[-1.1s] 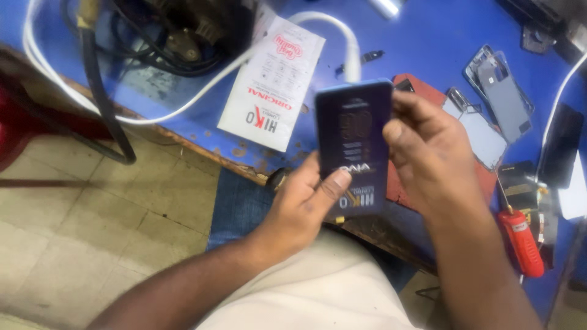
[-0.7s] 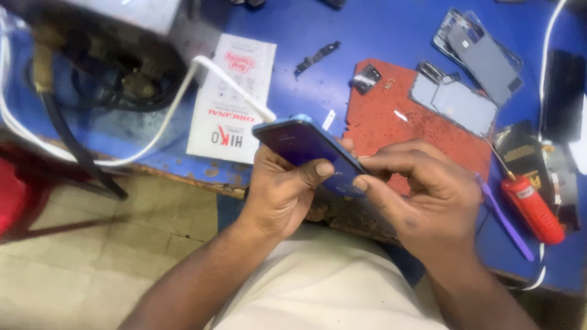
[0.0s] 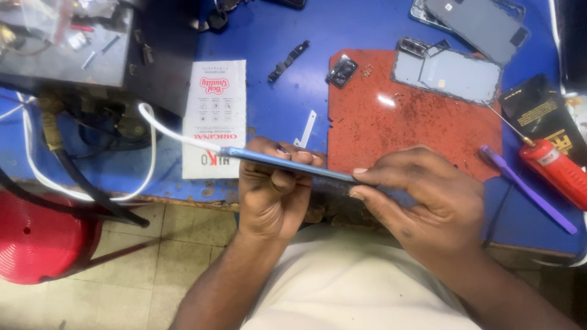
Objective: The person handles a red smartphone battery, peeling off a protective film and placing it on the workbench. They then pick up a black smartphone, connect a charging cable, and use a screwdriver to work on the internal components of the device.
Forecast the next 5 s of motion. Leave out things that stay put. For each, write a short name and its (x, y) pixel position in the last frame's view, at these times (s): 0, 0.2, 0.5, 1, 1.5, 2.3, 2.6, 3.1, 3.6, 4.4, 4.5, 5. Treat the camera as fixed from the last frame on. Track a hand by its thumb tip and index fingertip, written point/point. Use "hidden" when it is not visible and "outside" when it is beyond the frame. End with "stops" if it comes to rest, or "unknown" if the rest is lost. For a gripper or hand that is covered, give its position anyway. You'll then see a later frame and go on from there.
blue smartphone with open back: (307, 171) (305, 172) (318, 178) (316, 177) (317, 180) (271, 169) (268, 164) (263, 150) (300, 202) (348, 159) (346, 172) (359, 156)
white charging cable: (151, 128) (152, 122) (156, 121) (157, 126) (154, 141) (119, 112) (121, 109) (129, 102) (123, 224) (160, 200) (158, 201) (182, 198)
left hand: (281, 177)/(276, 159) (277, 178)/(275, 160) (298, 188)/(294, 171) (303, 190)/(299, 172) (315, 194)/(307, 176) (255, 181)/(253, 171) (249, 176)/(250, 167) (241, 163)/(240, 152) (313, 229)/(310, 213) (341, 226)/(336, 177) (345, 218)/(339, 156) (348, 187)/(365, 118)
right hand: (353, 190)/(362, 171) (351, 192)/(358, 177) (338, 193)/(346, 177) (325, 191)/(336, 175) (313, 195)/(322, 176) (356, 188)/(370, 170) (355, 185)/(362, 171) (358, 176)/(366, 165) (366, 170)/(358, 120) (382, 167)/(418, 102) (384, 180)/(413, 118) (416, 175)/(436, 134)

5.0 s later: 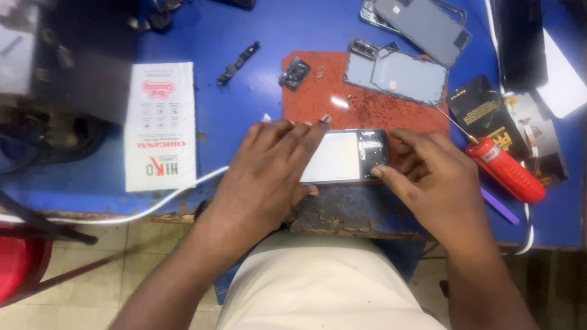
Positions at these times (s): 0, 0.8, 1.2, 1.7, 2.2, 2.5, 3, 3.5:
white charging cable: (138, 215) (148, 209) stops
left hand: (311, 192)/(320, 121) (330, 184)/(337, 114) (330, 186)/(336, 108) (334, 186)/(334, 109) (288, 177)/(294, 144) (192, 298)/(206, 278) outside/(235, 329) outside
right hand: (379, 174)/(396, 132) (348, 184)/(355, 113) (355, 183)/(363, 109) (388, 180)/(366, 158) (444, 184)/(435, 175) (460, 272)/(452, 266) outside/(366, 322) outside

